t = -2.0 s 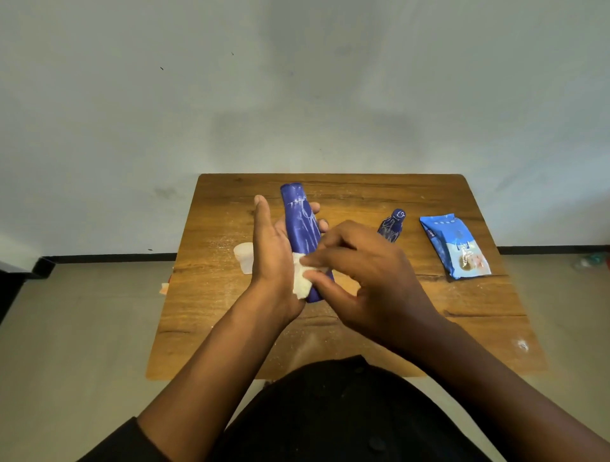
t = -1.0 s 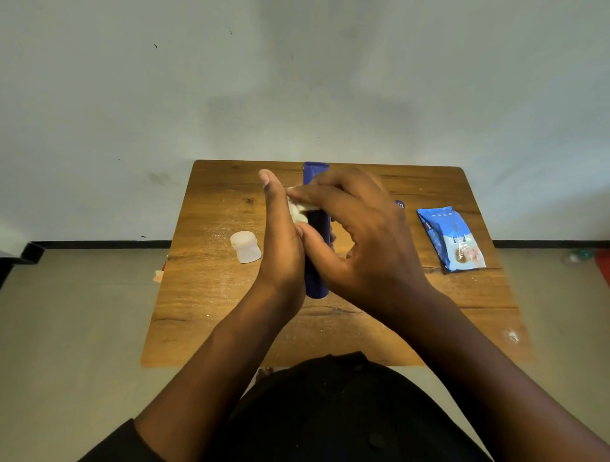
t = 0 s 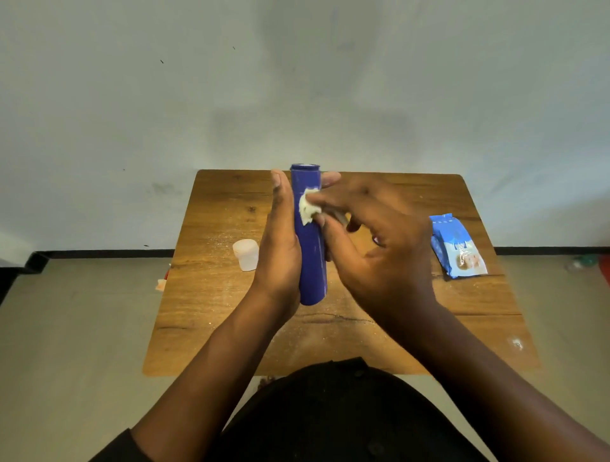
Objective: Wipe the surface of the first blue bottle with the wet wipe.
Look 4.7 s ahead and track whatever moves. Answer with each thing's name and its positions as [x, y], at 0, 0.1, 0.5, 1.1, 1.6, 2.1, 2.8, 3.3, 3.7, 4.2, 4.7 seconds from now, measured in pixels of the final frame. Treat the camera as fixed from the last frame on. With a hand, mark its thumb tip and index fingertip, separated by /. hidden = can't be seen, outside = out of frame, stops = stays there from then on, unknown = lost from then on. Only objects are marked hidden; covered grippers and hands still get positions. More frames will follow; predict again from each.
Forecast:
plain blue bottle: [310, 235] [297, 227] [323, 242] [319, 250] [314, 247] [313, 257] [324, 253] [297, 236] [277, 232] stops
white wet wipe: [309, 206] [299, 246] [325, 191] [325, 192] [324, 196] [308, 234] [320, 182] [312, 228] [309, 243] [311, 233] [322, 228]
left hand: [278, 178]/[342, 190] [263, 172]/[326, 176] [302, 191]/[349, 195] [310, 185]/[358, 201] [294, 184]/[343, 204] [293, 187]/[347, 212] [310, 192]/[345, 219] [270, 182]/[311, 195] [256, 195]/[280, 194] [277, 221]/[282, 197] [276, 219]/[277, 195]
right hand: [328, 214]/[322, 193] [318, 253]/[311, 232] [339, 200]/[336, 175] [345, 204]/[342, 187] [347, 207]/[341, 192] [332, 243]/[320, 227] [349, 198]/[337, 178] [331, 240]/[321, 225] [335, 254]/[320, 237] [323, 250]/[319, 240] [333, 244]/[329, 233]

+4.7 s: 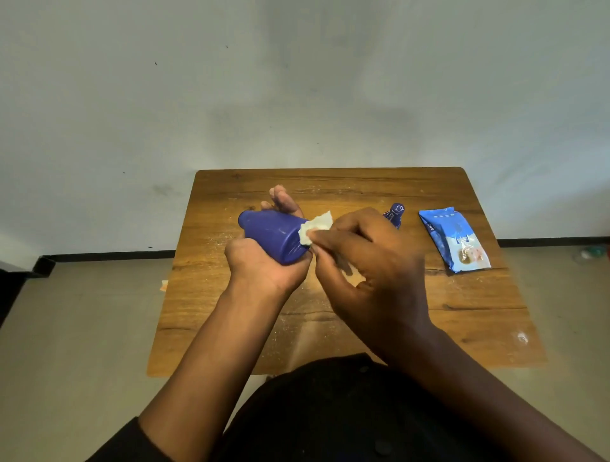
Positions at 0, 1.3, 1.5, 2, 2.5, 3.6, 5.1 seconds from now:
plain blue bottle: [274, 234] [271, 228] [262, 220] [283, 214] [310, 225] [308, 244] [312, 234]
white wet wipe: [315, 228] [323, 229] [296, 251] [295, 260] [344, 161] [322, 221] [320, 198]
left hand: [269, 219]/[271, 195] [229, 194]/[269, 189] [219, 187]/[272, 184] [245, 170]/[305, 182] [346, 212]/[339, 207] [347, 236]/[340, 214] [341, 233]/[326, 213]
right hand: [326, 243]/[322, 233] [334, 244]/[328, 230] [315, 270]/[302, 254] [311, 274]/[301, 263] [361, 167]/[357, 161] [340, 221]/[333, 210] [366, 219]/[330, 183]

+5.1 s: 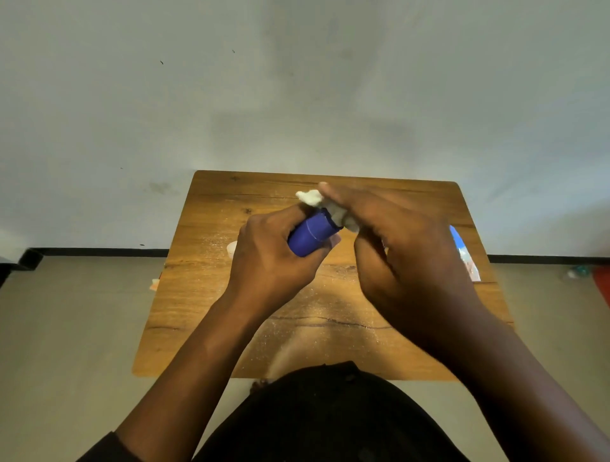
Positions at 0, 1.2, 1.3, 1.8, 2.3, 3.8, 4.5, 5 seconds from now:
plain blue bottle: [309, 238] [309, 255] [311, 257] [302, 249] [323, 252] [305, 252] [300, 274] [293, 276]
white wet wipe: [319, 202] [331, 251] [333, 255] [327, 252] [346, 226] [357, 169] [333, 213] [311, 202]
left hand: [337, 238]/[324, 218] [346, 272]/[341, 234] [345, 270]/[347, 208] [331, 266]/[341, 203] [336, 259]/[342, 183] [344, 234]/[346, 198] [350, 276]/[367, 269] [341, 275]/[351, 265]
right hand: [363, 225]/[330, 188] [346, 254]/[319, 228] [341, 258]/[328, 236] [342, 253]/[309, 231] [331, 221]/[357, 250] [353, 179]/[362, 138] [329, 222]/[308, 184] [314, 208]/[291, 180]

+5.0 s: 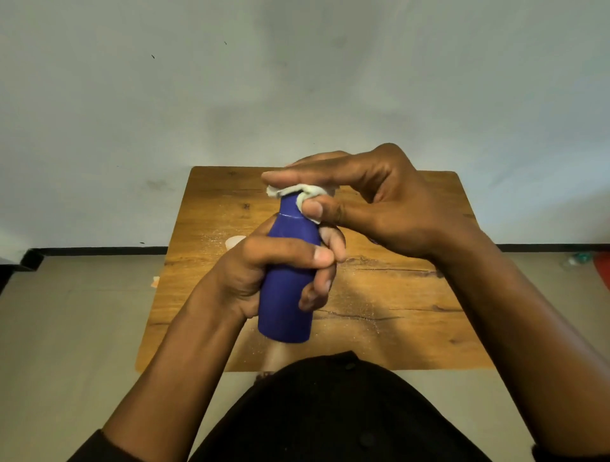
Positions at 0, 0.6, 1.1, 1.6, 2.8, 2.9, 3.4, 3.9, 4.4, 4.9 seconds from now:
plain blue bottle: [289, 270] [308, 254] [272, 193] [234, 202] [242, 206] [243, 207] [272, 201] [284, 225] [266, 205] [288, 260]
white wet wipe: [305, 194] [376, 132] [277, 241] [259, 261] [274, 234] [280, 232] [347, 233] [346, 203] [266, 256] [292, 198]
left hand: [337, 267]/[347, 257] [325, 181]/[361, 212] [241, 144]/[308, 166] [189, 146]/[262, 156] [209, 161]/[262, 153] [206, 160]/[253, 152] [212, 165]/[273, 153] [247, 173]/[305, 188] [240, 177]/[292, 194] [255, 175]/[320, 185]
right hand: [308, 200]/[284, 172] [388, 129]/[365, 123] [270, 273]/[275, 202] [253, 309]/[263, 222] [245, 301]/[275, 197] [262, 276]/[279, 200] [311, 229]/[309, 229] [340, 201]/[331, 178] [258, 300]/[259, 223] [274, 219]/[295, 150]

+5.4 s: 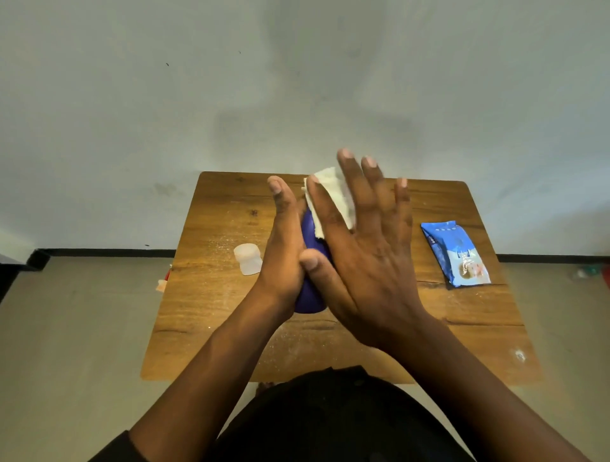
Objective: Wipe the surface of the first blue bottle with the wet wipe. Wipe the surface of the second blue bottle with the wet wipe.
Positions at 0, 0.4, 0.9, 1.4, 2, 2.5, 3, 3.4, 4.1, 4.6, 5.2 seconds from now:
plain blue bottle: [312, 252] [319, 240] [330, 230] [341, 182] [333, 229] [340, 253] [336, 248] [353, 252] [349, 262] stops
white wet wipe: [332, 197] [333, 194] [351, 203] [342, 191] [345, 206] [372, 210] [407, 233] [417, 262] [433, 266] [440, 269] [462, 279]
left hand: [275, 183]/[338, 184] [289, 188]/[344, 215] [304, 184]/[351, 224] [341, 208]/[340, 198] [322, 189]/[357, 205] [303, 194]/[382, 218] [340, 198]/[362, 211] [370, 246]/[366, 231] [345, 264]/[350, 249] [347, 269]/[351, 246] [406, 229]/[400, 203]
right hand: [305, 240]/[321, 175] [341, 220]/[344, 198] [355, 220]/[357, 209] [345, 211]/[346, 200] [352, 221]/[351, 209] [383, 224]/[378, 219] [439, 216]/[412, 215] [426, 267]/[418, 248] [434, 265]/[435, 252] [441, 271]/[444, 258] [467, 282]/[467, 267]

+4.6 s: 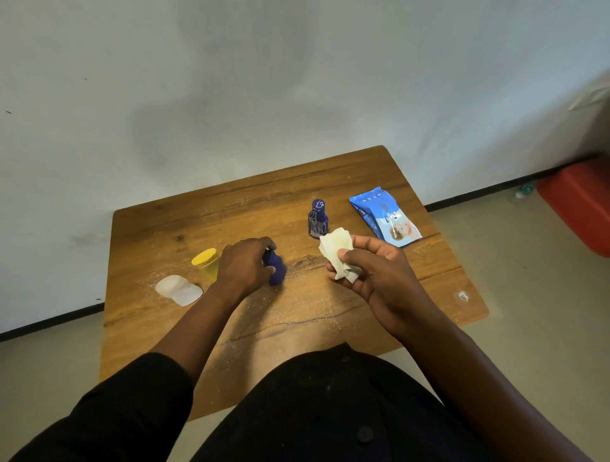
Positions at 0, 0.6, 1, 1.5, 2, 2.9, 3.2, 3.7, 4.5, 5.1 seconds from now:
blue bottle with printed label: [317, 219] [317, 219] [320, 222] [320, 204] [218, 275] [185, 312] [185, 298] [209, 317] [205, 308] [205, 306]
white wet wipe: [338, 251] [367, 252] [377, 241] [366, 233] [258, 244] [146, 291] [145, 299] [150, 256] [165, 282] [173, 247]
left hand: [274, 271]/[274, 246] [322, 213]/[311, 188] [321, 213]/[319, 200] [302, 179]/[300, 177] [195, 200]/[200, 213] [109, 229]/[151, 256] [106, 224]/[148, 249] [126, 226]/[190, 242] [129, 225]/[173, 247] [125, 219]/[171, 244]
right hand: [339, 253]/[341, 239] [370, 254]/[370, 239] [380, 242]/[382, 227] [367, 232]/[372, 214] [267, 245]/[265, 227] [171, 317]/[151, 299] [173, 322]/[156, 307] [173, 273]/[158, 258] [184, 298]/[174, 281] [189, 259]/[185, 241]

